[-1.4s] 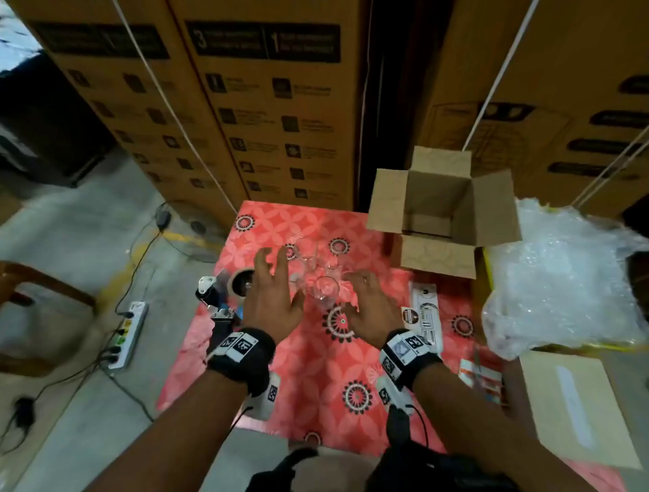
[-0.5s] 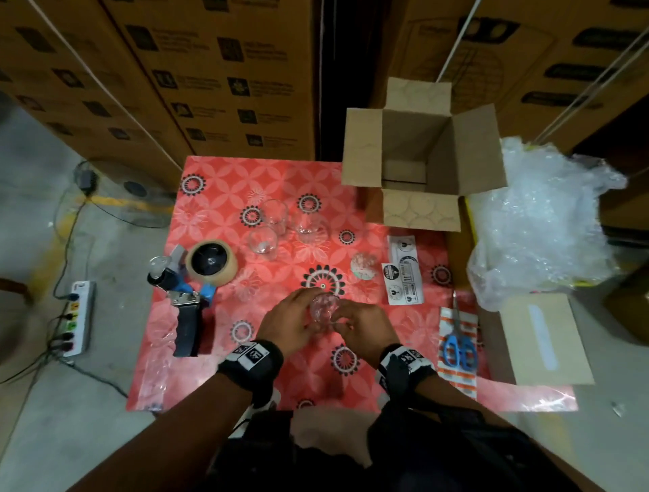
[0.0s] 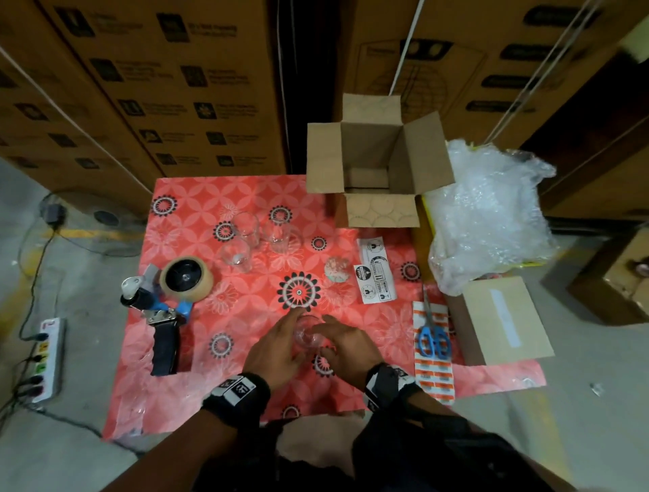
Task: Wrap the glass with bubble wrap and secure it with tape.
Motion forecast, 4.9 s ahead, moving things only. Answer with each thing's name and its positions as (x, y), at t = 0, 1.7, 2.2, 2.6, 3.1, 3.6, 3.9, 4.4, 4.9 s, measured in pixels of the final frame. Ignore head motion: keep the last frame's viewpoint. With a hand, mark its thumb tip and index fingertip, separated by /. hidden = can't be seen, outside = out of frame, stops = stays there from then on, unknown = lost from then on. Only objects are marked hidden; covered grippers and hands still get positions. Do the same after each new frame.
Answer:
clear drinking glass: (307, 334) hidden hidden hidden (347, 300) (357, 295) (378, 291) (392, 272) (372, 267)
small bubble wrap wad: hidden hidden (521, 88) (501, 119) (360, 267) (367, 277) (379, 291) (389, 273) (370, 266)
bubble wrap sheet: (485, 221) (485, 221) (485, 221) (485, 221) (485, 221) (485, 221) (485, 221) (485, 221) (460, 228)
right hand: (323, 347)/(308, 328) (464, 153)/(460, 143) (540, 80)/(543, 82) (516, 115)/(509, 98) (369, 252)/(363, 238) (359, 281)/(350, 268) (395, 274)/(367, 278) (474, 231)/(475, 228) (474, 190)/(495, 180)

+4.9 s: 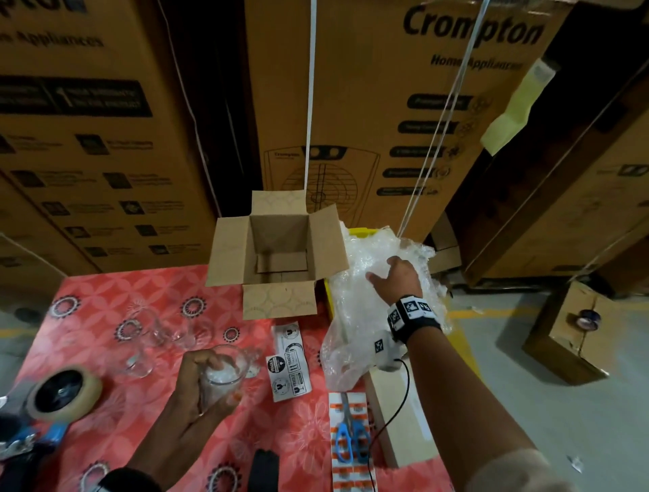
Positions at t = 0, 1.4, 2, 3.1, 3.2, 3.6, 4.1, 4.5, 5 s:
clear drinking glass: (220, 377) (188, 355) (143, 373) (132, 375) (133, 361) (149, 351) (148, 361) (162, 333) (157, 313)
small bubble wrap wad: (220, 376) (189, 356) hidden hidden hidden hidden hidden hidden hidden
bubble wrap sheet: (365, 309) (302, 314) (151, 332) (145, 378) (144, 371) (130, 340) (144, 355) (150, 329) (144, 313)
left hand: (234, 397)/(219, 364) (210, 372)/(179, 317) (182, 385)/(136, 325) (108, 369)/(109, 315) (113, 366)/(113, 309) (126, 377)/(76, 301) (131, 352)/(139, 339) (139, 378)/(110, 322) (144, 384)/(77, 293)
right hand: (369, 273)/(389, 261) (317, 287)/(303, 282) (148, 373)/(123, 390) (142, 349)/(167, 295) (124, 365)/(169, 290) (119, 392)/(157, 303) (111, 344)/(152, 288) (133, 302)/(183, 263) (132, 296)/(174, 265)

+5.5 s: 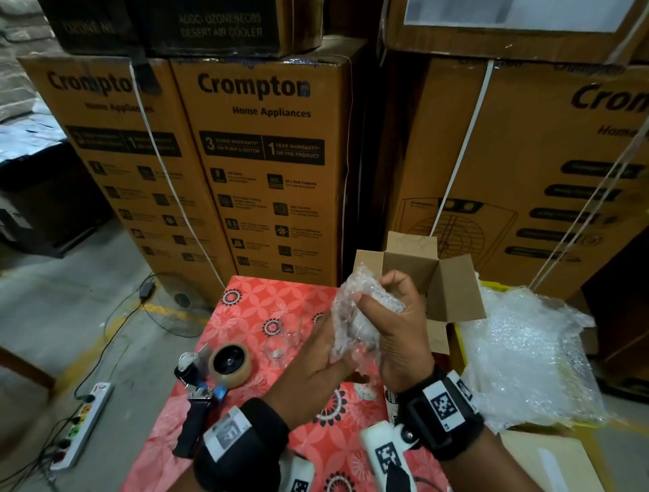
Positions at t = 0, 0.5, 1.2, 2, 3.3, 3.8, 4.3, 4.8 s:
clear drinking glass: (365, 320) (357, 318) (332, 329) (351, 326) (345, 333) (326, 325) (314, 354) (268, 424)
bubble wrap sheet: (362, 314) (357, 316) (332, 327) (349, 325) (345, 331) (326, 324) (314, 353) (266, 426)
left hand: (370, 348)/(357, 290) (364, 343)/(356, 293) (315, 315)/(328, 309) (335, 340)/(344, 303) (318, 315)/(334, 305) (311, 318)/(313, 296) (311, 356)/(319, 330) (282, 441)/(292, 400)
right hand: (356, 299)/(379, 280) (365, 273)/(374, 262) (345, 309)/(337, 299) (350, 318)/(351, 318) (332, 343)/(362, 296) (320, 349)/(334, 292) (314, 346)/(301, 348) (258, 413)/(252, 425)

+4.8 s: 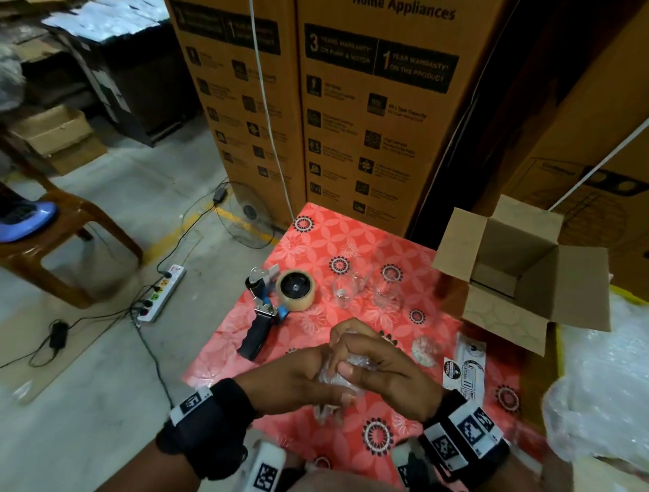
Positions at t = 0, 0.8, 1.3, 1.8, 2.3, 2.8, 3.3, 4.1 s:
clear drinking glass: (345, 372) (185, 345) (153, 347) (201, 337) (263, 320) (287, 323) (306, 307) (315, 291)
bubble wrap sheet: (343, 373) (185, 343) (154, 345) (202, 335) (265, 319) (289, 322) (308, 307) (318, 289)
blue tape dispenser with tape roll: (274, 308) (270, 301) (267, 297) (245, 223) (296, 245) (332, 252) (355, 241) (379, 224)
left hand: (356, 393)/(370, 355) (201, 366)/(199, 326) (172, 367)/(147, 317) (216, 360)/(175, 273) (263, 349)/(232, 259) (289, 349)/(242, 243) (309, 335)/(267, 243) (319, 319)/(295, 245)
right hand: (338, 360)/(333, 371) (260, 321)/(262, 329) (256, 323)/(256, 322) (262, 289)/(275, 292) (312, 323)/(329, 319) (349, 341)/(350, 320) (364, 325)/(372, 323) (370, 315)/(383, 320)

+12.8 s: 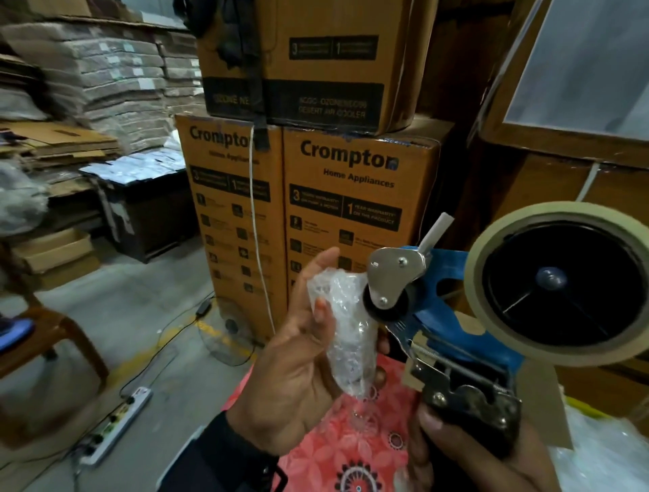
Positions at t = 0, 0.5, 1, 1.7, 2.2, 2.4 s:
clear drinking glass: hidden hidden hidden (370, 291) (363, 309) (364, 307)
bubble wrap sheet: hidden hidden hidden (370, 289) (363, 307) (364, 305)

